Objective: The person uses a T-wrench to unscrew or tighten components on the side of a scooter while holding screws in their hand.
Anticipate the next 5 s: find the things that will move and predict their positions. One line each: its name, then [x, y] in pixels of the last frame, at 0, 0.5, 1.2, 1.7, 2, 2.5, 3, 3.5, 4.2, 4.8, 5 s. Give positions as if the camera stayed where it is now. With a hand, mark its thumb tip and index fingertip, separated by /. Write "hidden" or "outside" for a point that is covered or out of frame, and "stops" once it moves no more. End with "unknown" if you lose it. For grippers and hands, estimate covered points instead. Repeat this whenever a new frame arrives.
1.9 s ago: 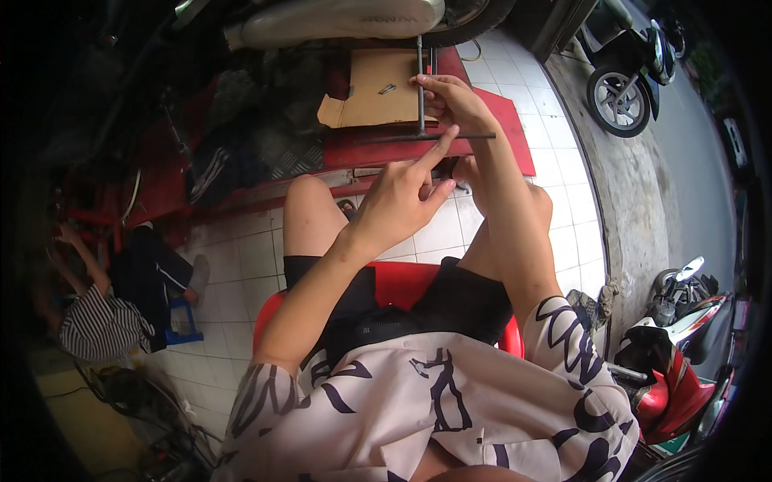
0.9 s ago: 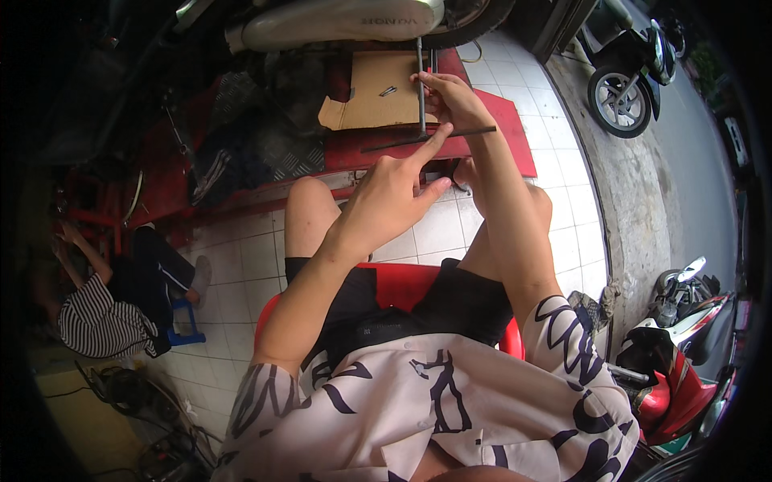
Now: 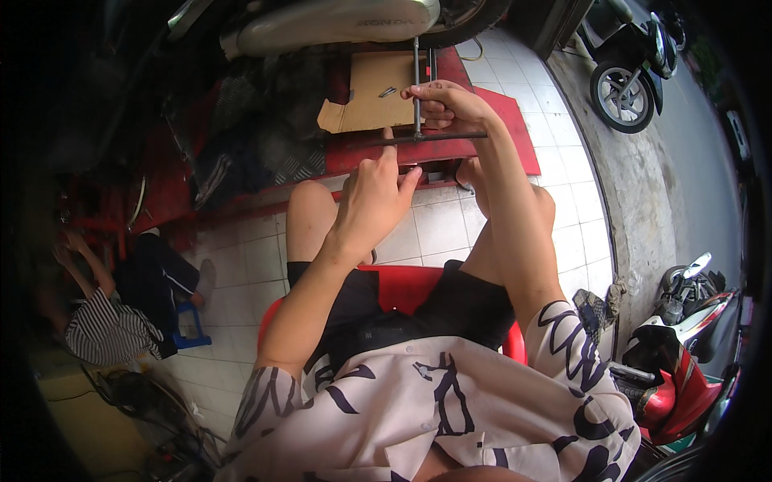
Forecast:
metal T-handle socket wrench: [417, 96] [415, 98] [416, 89] [420, 93] [434, 92] [428, 103] [454, 126] [456, 121] [421, 109] [425, 115] [417, 115]
small silver bolt: [386, 90] [386, 90] [386, 90] [386, 90] [386, 90] [386, 90] [386, 90] [385, 83] [341, 78] stops
left hand: [411, 171]/[400, 134] [447, 172]/[427, 142] [424, 141]/[426, 110] [435, 152]/[448, 137] [460, 148]/[464, 145] [454, 172]/[452, 170] [382, 102]/[382, 101] [390, 84]/[391, 84] [352, 79]/[356, 73] stops
right hand: [413, 85]/[404, 98] [408, 86]/[397, 96] [412, 89]/[402, 97] [417, 91]/[414, 105] [431, 83]/[430, 97] [423, 100]/[422, 109] [444, 121]/[450, 133] [450, 117]/[436, 117] [427, 120]/[407, 113] [432, 122]/[416, 119] [423, 124]/[404, 119]

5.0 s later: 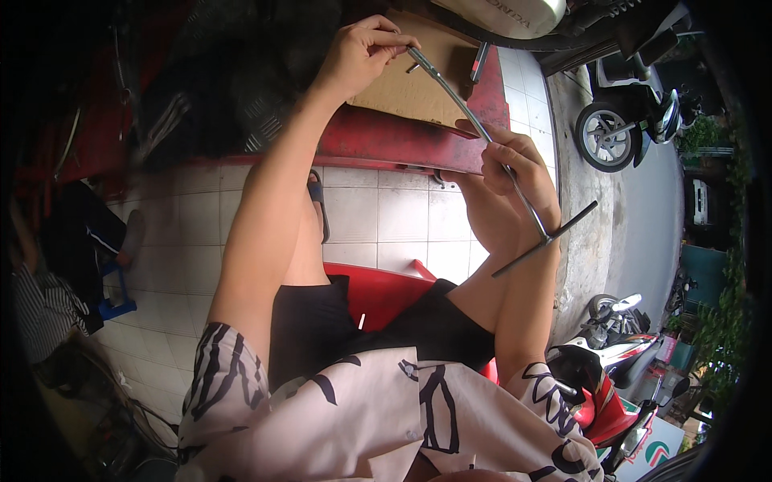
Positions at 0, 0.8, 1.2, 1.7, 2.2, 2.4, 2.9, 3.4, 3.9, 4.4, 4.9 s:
metal T-handle socket wrench: [485, 133] [446, 103] [439, 101] [397, 96] [413, 105] [403, 96] [410, 79] [417, 86] [409, 87] [419, 84] [420, 93]
left hand: [403, 46]/[419, 41] [413, 26]/[435, 8] [420, 30]/[431, 21] [407, 32]/[396, 34] [433, 84]/[424, 77] [428, 241]/[432, 185] [421, 230]/[413, 183] [404, 155]/[404, 149] [388, 178]/[369, 143] [398, 145]/[390, 173] [427, 203]/[444, 180]
right hand: [491, 148]/[462, 126] [441, 104]/[427, 85] [435, 76]/[414, 74] [421, 128]/[401, 154] [405, 126]/[403, 147] [391, 105]/[385, 123] [400, 79]/[395, 92] [408, 95]/[400, 102] [413, 88]/[407, 98] [423, 79]/[405, 86] [416, 107]/[403, 118]

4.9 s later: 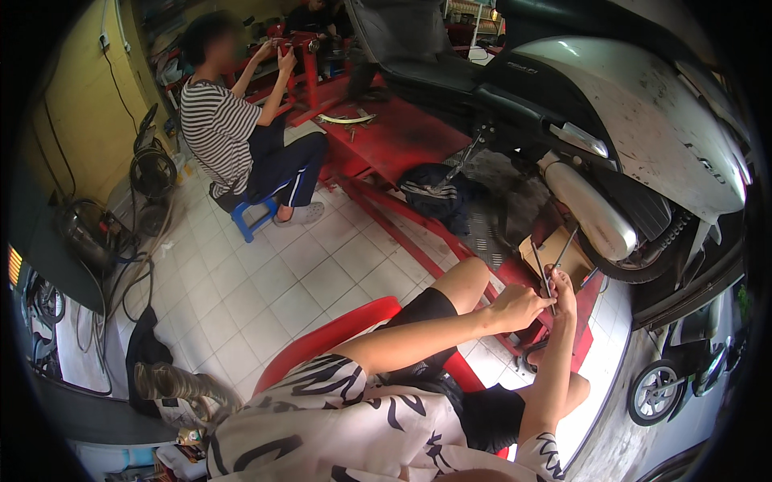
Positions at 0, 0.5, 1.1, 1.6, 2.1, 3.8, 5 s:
left hand: [540, 307]/[551, 302] [534, 268]/[531, 283] [541, 303]/[543, 299] [546, 301]/[541, 296] [541, 301]/[529, 306] [548, 291]/[559, 280] [542, 268]/[538, 284]
right hand: [554, 268]/[545, 273] [555, 264]/[546, 268] [552, 264]/[547, 269] [554, 258]/[546, 259] [562, 259]/[555, 258] [556, 251]/[548, 251] [555, 241]/[547, 246]

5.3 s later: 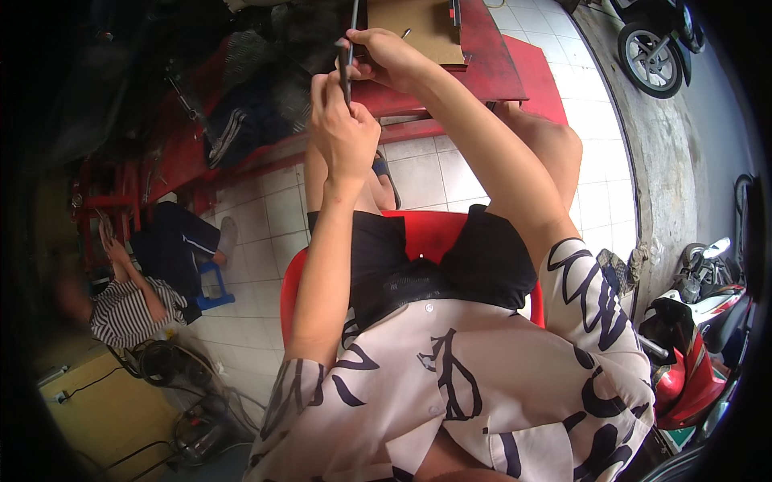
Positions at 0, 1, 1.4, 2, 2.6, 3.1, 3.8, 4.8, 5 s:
metal T-handle socket wrench: [352, 34] [450, 64] [419, 61] [423, 63] [405, 53] [378, 47] [350, 61] [306, 65] [298, 64]
small silver bolt: [405, 34] [380, 23] [350, 29] [350, 31] hidden hidden hidden hidden hidden
left hand: [364, 91]/[357, 77] [381, 25]/[383, 24] [349, 30]/[353, 26] [346, 30]/[352, 27] [345, 19]/[352, 18] outside [328, 8]/[342, 12] [310, 121]/[303, 110] [344, 129]/[326, 108]
right hand: [350, 33]/[345, 51] [461, 71]/[448, 67] [435, 72]/[417, 61] [441, 75]/[422, 63] [423, 70]/[408, 58] [368, 57]/[373, 41] [333, 70]/[341, 82] [307, 68]/[307, 79] [302, 66]/[299, 76]

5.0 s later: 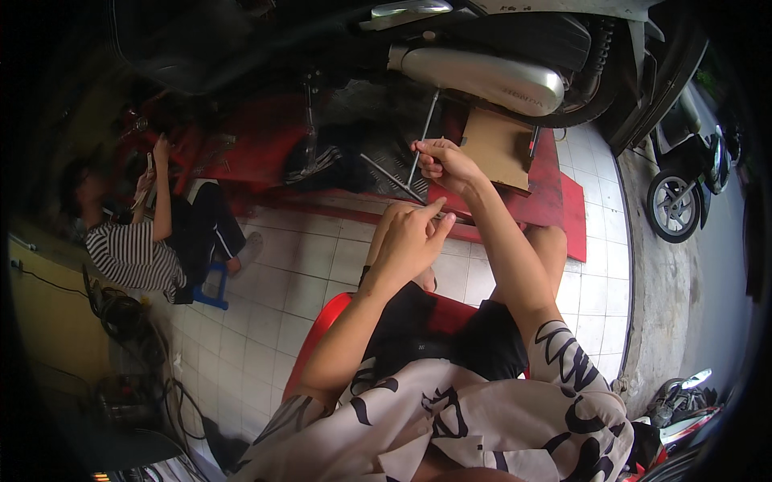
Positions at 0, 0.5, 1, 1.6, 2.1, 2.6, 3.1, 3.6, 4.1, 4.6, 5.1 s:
metal T-handle socket wrench: [422, 142] [428, 139] [430, 133] [433, 130] [435, 134] [435, 136] [434, 129] [434, 134] stops
left hand: [442, 209]/[430, 187] [433, 213]/[423, 187] [447, 207]/[437, 176] [449, 207]/[430, 168] [444, 212]/[434, 178] [445, 194]/[433, 172] [455, 189]/[431, 157] [458, 192]/[442, 173] [419, 178]/[430, 161] [392, 182]/[407, 204] [405, 151]/[394, 162]
right hand: [420, 143]/[414, 150] [426, 134]/[419, 140] [427, 129]/[417, 134] [431, 126]/[418, 129] [437, 122]/[427, 128] [436, 123]/[427, 129] [434, 122]/[424, 128] [438, 121]/[428, 128] [433, 124]/[427, 130] [435, 122]/[428, 129] [434, 134]/[427, 145]

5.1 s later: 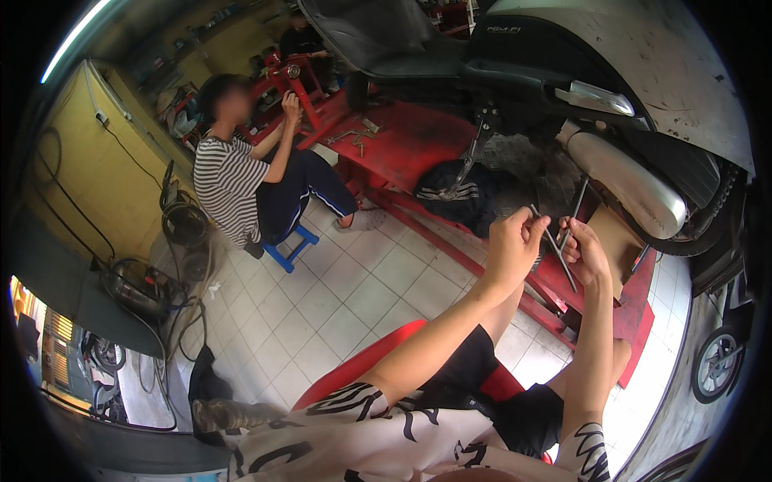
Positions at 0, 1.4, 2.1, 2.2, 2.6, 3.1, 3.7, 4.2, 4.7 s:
metal T-handle socket wrench: [572, 219] [577, 216] [527, 255] [530, 269] [529, 274] [503, 264] [538, 292] [547, 298] [572, 308]
left hand: [550, 223]/[535, 228] [581, 242]/[574, 259] [536, 256]/[517, 275] [530, 263]/[508, 281] [523, 290]/[495, 305] [519, 323]/[492, 336] [506, 343]/[479, 348] [518, 349]/[498, 353] [566, 379]/[582, 363]
right hand: [572, 217]/[563, 225] [581, 233]/[568, 235] [484, 402]/[481, 384] [474, 395]/[476, 389] [467, 416]/[470, 412] unknown

